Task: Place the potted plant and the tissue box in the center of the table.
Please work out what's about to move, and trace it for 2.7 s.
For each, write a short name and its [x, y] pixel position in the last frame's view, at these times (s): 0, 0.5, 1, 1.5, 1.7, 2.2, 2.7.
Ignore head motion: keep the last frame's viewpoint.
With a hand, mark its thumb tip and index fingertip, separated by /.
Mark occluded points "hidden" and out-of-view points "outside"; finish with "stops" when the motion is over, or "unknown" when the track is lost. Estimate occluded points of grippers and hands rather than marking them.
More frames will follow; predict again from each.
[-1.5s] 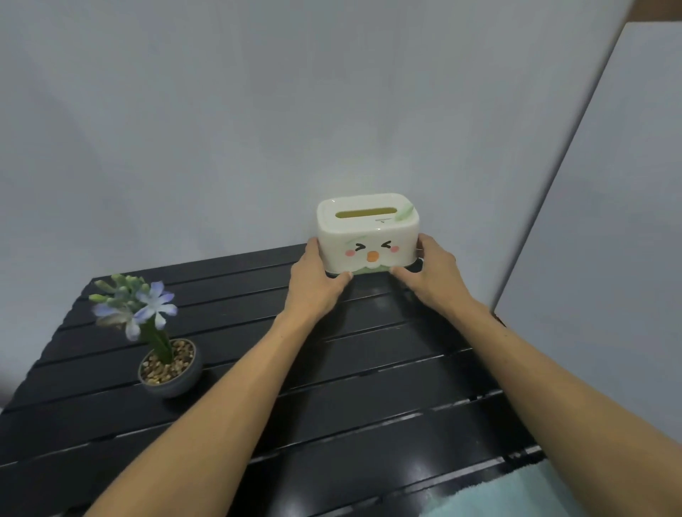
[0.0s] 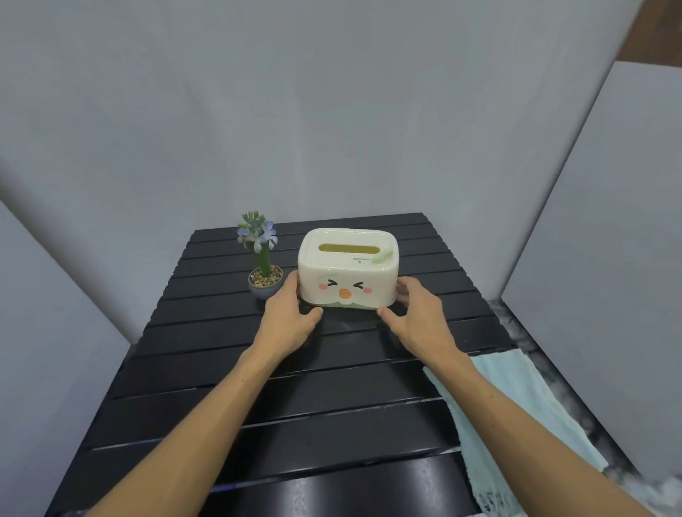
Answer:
right hand: [379, 308]/[393, 281] [375, 307]/[396, 278] [367, 313]/[384, 274] [374, 311]/[401, 268] [365, 316]/[387, 269] [366, 308]/[375, 266] [366, 301]/[375, 260]

